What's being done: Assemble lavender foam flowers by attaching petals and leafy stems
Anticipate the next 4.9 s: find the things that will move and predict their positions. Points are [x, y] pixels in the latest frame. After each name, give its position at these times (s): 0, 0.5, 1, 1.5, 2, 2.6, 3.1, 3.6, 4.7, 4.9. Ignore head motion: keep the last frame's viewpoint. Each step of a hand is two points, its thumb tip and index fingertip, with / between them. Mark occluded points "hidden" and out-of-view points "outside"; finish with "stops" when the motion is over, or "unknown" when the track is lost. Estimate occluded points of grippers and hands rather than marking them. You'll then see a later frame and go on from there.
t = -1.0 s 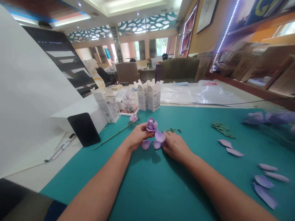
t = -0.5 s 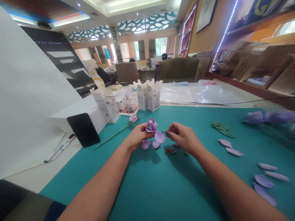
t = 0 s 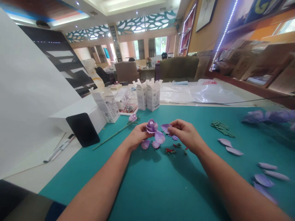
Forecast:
lavender flower head: [152, 126] [153, 128] [154, 129] [155, 130] [156, 131] [156, 132] [156, 130] [159, 124] [157, 129] [158, 129]
left hand: [157, 135]/[157, 126] [159, 135]/[158, 126] [159, 136]/[159, 127] [160, 137]/[159, 127] [160, 136]/[160, 129] [159, 137]/[160, 130] [156, 136]/[156, 126] [154, 128]/[155, 122] [152, 126]/[156, 124] [153, 124]/[157, 123]
right hand: [167, 128]/[168, 128] [165, 131]/[167, 131] [165, 131]/[168, 132] [165, 132]/[168, 132] [165, 132]/[168, 132] [165, 133]/[168, 132] [164, 133]/[164, 131] [164, 128]/[165, 129] [160, 130]/[162, 132] [160, 130]/[162, 131]

